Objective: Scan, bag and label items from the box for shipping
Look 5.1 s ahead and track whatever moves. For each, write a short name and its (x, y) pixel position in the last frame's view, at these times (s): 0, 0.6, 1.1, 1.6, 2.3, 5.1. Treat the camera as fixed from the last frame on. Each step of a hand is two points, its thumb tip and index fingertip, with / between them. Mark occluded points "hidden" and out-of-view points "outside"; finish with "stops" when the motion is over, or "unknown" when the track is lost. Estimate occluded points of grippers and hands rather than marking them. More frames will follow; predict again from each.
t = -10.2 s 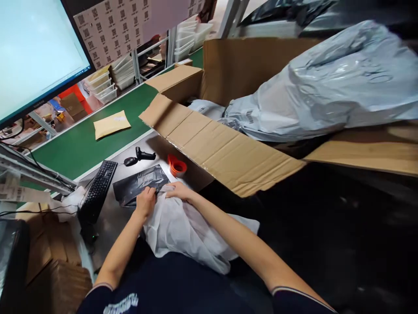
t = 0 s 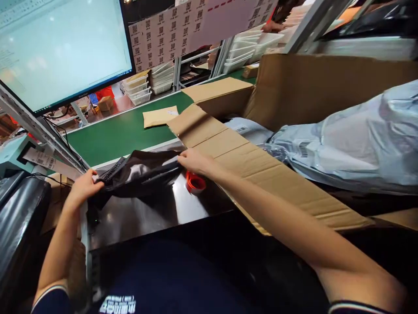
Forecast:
black plastic mailer bag: (142, 173) (150, 172) (157, 196) (159, 198) (153, 199) (145, 199)
left hand: (102, 182)/(101, 178) (106, 145)/(104, 144) (125, 229)/(122, 228) (133, 233)/(137, 215) (121, 236)/(122, 228) (111, 248)/(108, 235)
right hand: (177, 160)/(181, 164) (168, 129)/(175, 130) (191, 215)/(199, 220) (187, 235)/(194, 229) (190, 239)/(188, 223) unknown

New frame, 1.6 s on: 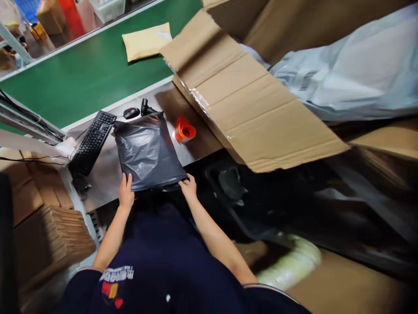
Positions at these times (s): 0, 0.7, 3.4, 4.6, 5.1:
black plastic mailer bag: (148, 153) (142, 155) (134, 157) (145, 155) (145, 157)
left hand: (129, 191)/(129, 175) (118, 197)/(117, 190) (110, 209)/(103, 199) (125, 195)/(131, 188) (126, 204)/(133, 199)

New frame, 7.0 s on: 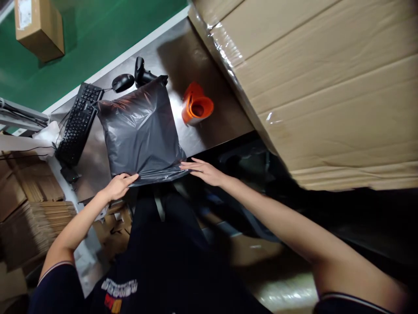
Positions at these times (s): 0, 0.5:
left hand: (128, 186)/(138, 176) (118, 173)/(116, 173)

